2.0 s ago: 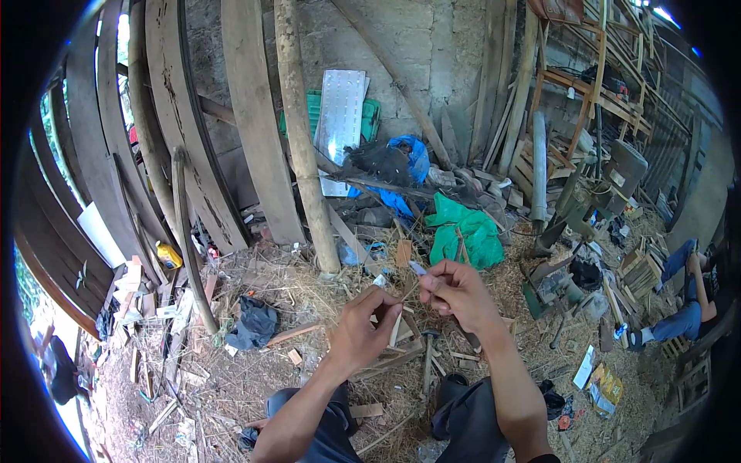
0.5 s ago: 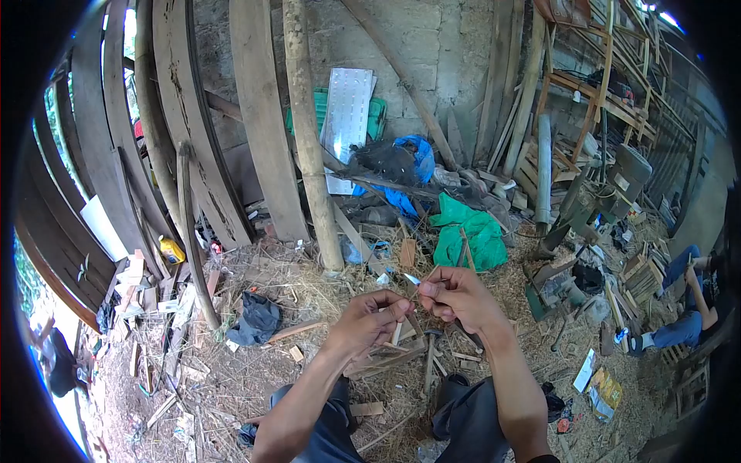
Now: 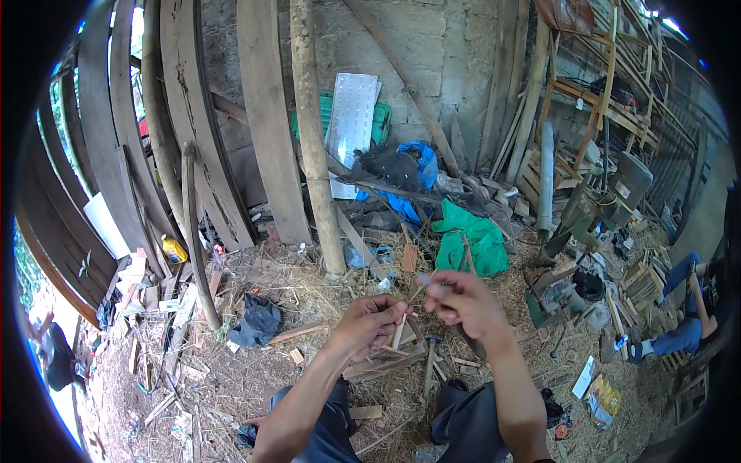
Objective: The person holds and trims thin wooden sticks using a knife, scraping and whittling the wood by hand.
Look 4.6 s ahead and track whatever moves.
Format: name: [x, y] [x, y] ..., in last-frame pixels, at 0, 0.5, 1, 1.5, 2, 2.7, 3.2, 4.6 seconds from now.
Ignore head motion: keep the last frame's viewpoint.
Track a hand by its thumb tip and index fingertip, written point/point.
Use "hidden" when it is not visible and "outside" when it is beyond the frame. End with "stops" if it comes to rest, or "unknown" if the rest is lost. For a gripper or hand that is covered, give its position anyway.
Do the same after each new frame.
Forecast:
small knife with dark handle: [454, 315] [491, 291] [415, 317] [456, 306] [427, 303] [452, 297] [437, 316] [468, 298]
thin wooden stick: [421, 288] [418, 283] [376, 279] [403, 279] [430, 246] [439, 265] [440, 259] [436, 271]
left hand: [405, 306]/[410, 312] [398, 306]/[403, 310] [380, 280]/[381, 279] [366, 285]/[365, 282] [395, 296]/[396, 294] [402, 304]/[401, 299] [401, 302]/[400, 296] [391, 304]/[389, 300]
right hand: [430, 288]/[424, 287] [482, 254]/[474, 258] [401, 312]/[397, 317] [440, 285]/[436, 272] [422, 288]/[413, 284] [439, 272]/[432, 276] [417, 288]/[410, 295] [461, 260]/[450, 267]

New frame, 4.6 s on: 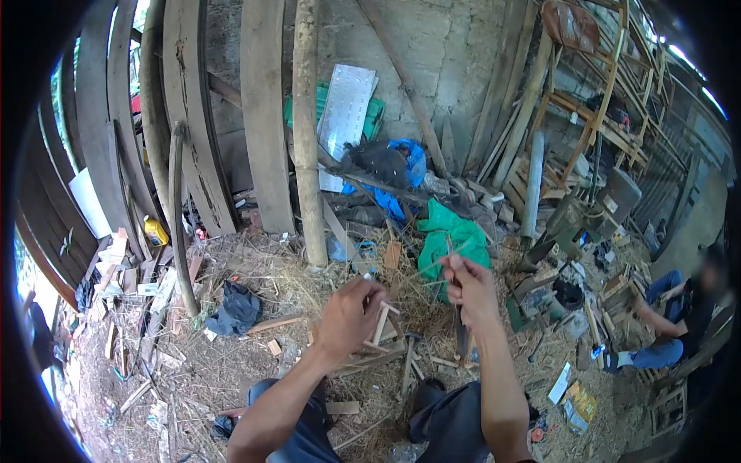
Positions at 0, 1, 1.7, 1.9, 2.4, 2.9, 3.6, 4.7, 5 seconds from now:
small knife with dark handle: [457, 296] [421, 313] [445, 300] [469, 293] [445, 298] [457, 295] [436, 305] [443, 300] [441, 301]
thin wooden stick: [427, 267] [417, 259] [424, 274] [423, 272] [425, 276] [426, 283] [421, 268] [425, 273] [423, 275]
left hand: [380, 298]/[378, 294] [387, 299]/[387, 294] [388, 304]/[391, 300] [386, 303]/[387, 299] [389, 302]/[389, 299] [397, 305]/[396, 301] [388, 299]/[389, 296] [389, 304]/[389, 300] [385, 301]/[382, 297]
right hand: [453, 259]/[440, 264] [406, 286]/[397, 295] [433, 267]/[424, 272] [462, 253]/[451, 256] [433, 267]/[423, 274] [444, 262]/[436, 267] [422, 272]/[413, 274] [432, 268]/[423, 272] [431, 267]/[419, 270]

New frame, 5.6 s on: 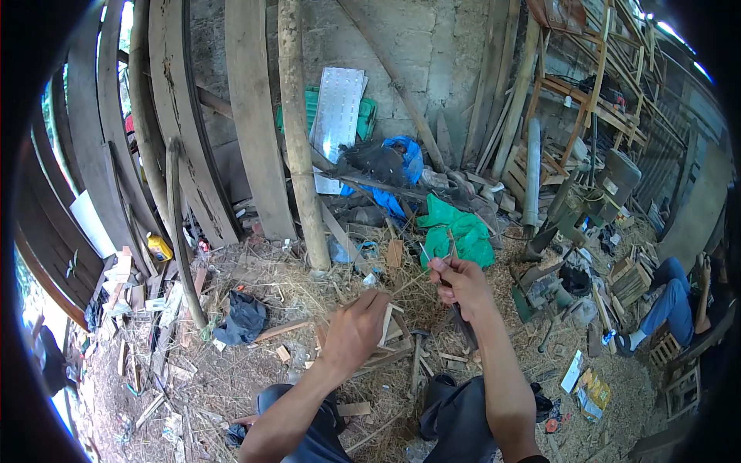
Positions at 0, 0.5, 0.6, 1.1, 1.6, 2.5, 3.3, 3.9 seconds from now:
small knife with dark handle: [450, 296] [429, 303] [454, 292] [466, 292] [466, 291] [424, 305] [469, 286] [432, 298]
right hand: [434, 261]/[435, 273] [414, 274]/[412, 282] [443, 255]/[438, 262] [461, 250]/[453, 255] [465, 248]/[455, 255] [405, 281]/[399, 290] [463, 250]/[453, 255] [421, 265]/[411, 268]

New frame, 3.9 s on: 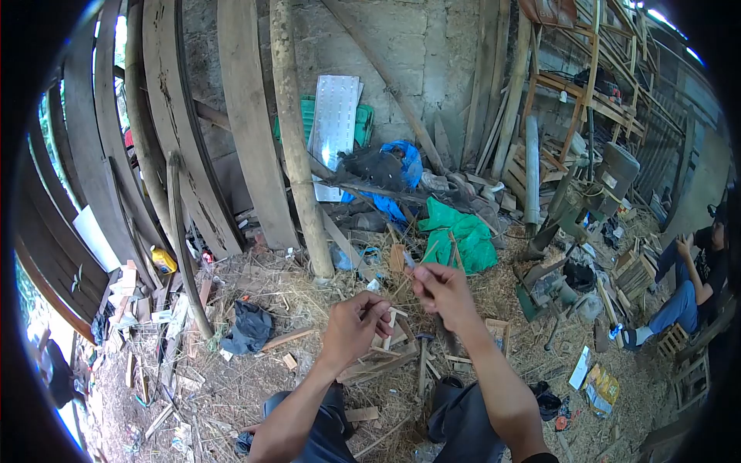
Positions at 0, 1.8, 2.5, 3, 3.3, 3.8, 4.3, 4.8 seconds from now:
small knife with dark handle: [432, 302] [437, 310] [446, 305] [425, 298] [409, 308] [459, 292] [418, 299] [416, 313]
thin wooden stick: [413, 272] [412, 279] [414, 279] [359, 244] [368, 276] [447, 251] [412, 256] [410, 260]
left hand: [384, 305]/[386, 306] [383, 308]/[384, 311] [382, 308]/[384, 311] [367, 283]/[371, 283] [370, 288]/[373, 287] [369, 304]/[371, 300] [387, 306]/[388, 301] [384, 303]/[383, 297]
right hand: [419, 270]/[409, 273] [423, 276]/[413, 282] [437, 266]/[431, 271] [406, 287]/[407, 286] [386, 305]/[390, 300] [444, 256]/[443, 262] [399, 288]/[395, 290] [405, 285]/[395, 288]

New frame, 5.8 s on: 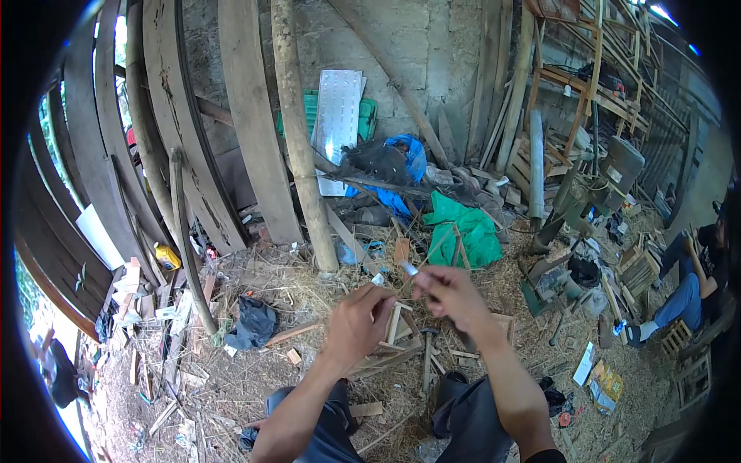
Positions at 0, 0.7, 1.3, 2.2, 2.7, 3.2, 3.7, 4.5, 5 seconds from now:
small knife with dark handle: [440, 306] [443, 300] [453, 292] [434, 301] [463, 283] [446, 296] [466, 286] [467, 284] [456, 290]
thin wooden stick: [426, 262] [424, 263] [430, 264] [424, 261] [421, 274] [423, 262] [424, 274] [424, 276] [418, 276]
left hand: [390, 302]/[390, 297] [386, 299]/[388, 296] [390, 300]/[391, 296] [385, 300]/[387, 297] [388, 304]/[390, 311] [391, 303]/[394, 310] [387, 311]/[390, 317] stops
right hand: [425, 273]/[416, 278] [428, 265]/[418, 272] [437, 260]/[428, 266] [421, 272]/[412, 275] [448, 251]/[438, 255] [432, 262]/[425, 268] [448, 255]/[437, 260] [455, 252]/[446, 256] [446, 251]/[434, 253]

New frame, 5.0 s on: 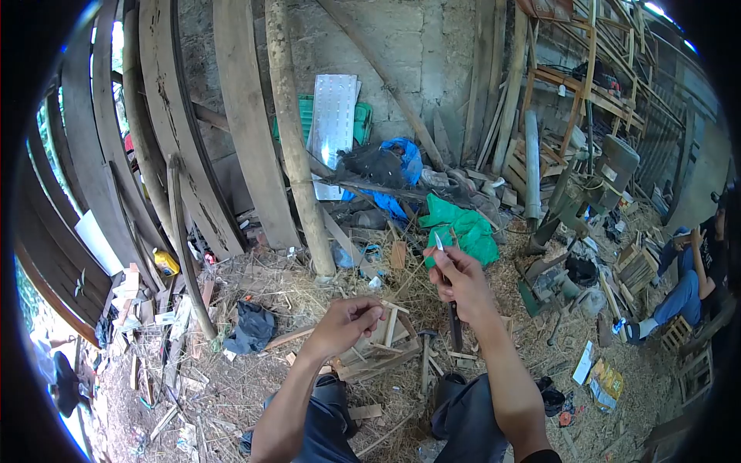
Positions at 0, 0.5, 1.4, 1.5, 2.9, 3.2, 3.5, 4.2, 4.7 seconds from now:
small knife with dark handle: [449, 292] [438, 288] [436, 296] [427, 307] [444, 294] [433, 305] [428, 306] [438, 297] [416, 309]
thin wooden stick: [411, 279] [393, 274] [409, 274] [411, 270] [410, 277] [403, 275] [407, 277] [409, 275] [404, 269]
left hand: [380, 311]/[383, 317] [384, 297]/[390, 299] [384, 301]/[389, 300] [383, 300]/[389, 299] [384, 302]/[390, 305] [379, 297]/[386, 301] [380, 300]/[386, 305] [387, 303]/[392, 308] [381, 299]/[383, 300]
right hand: [438, 254]/[427, 255] [419, 263]/[411, 265] [422, 266]/[413, 269] [410, 276]/[403, 279] [427, 259]/[417, 265] [419, 269]/[407, 272] [404, 278]/[396, 286] [420, 267]/[413, 273] [399, 283]/[391, 288]

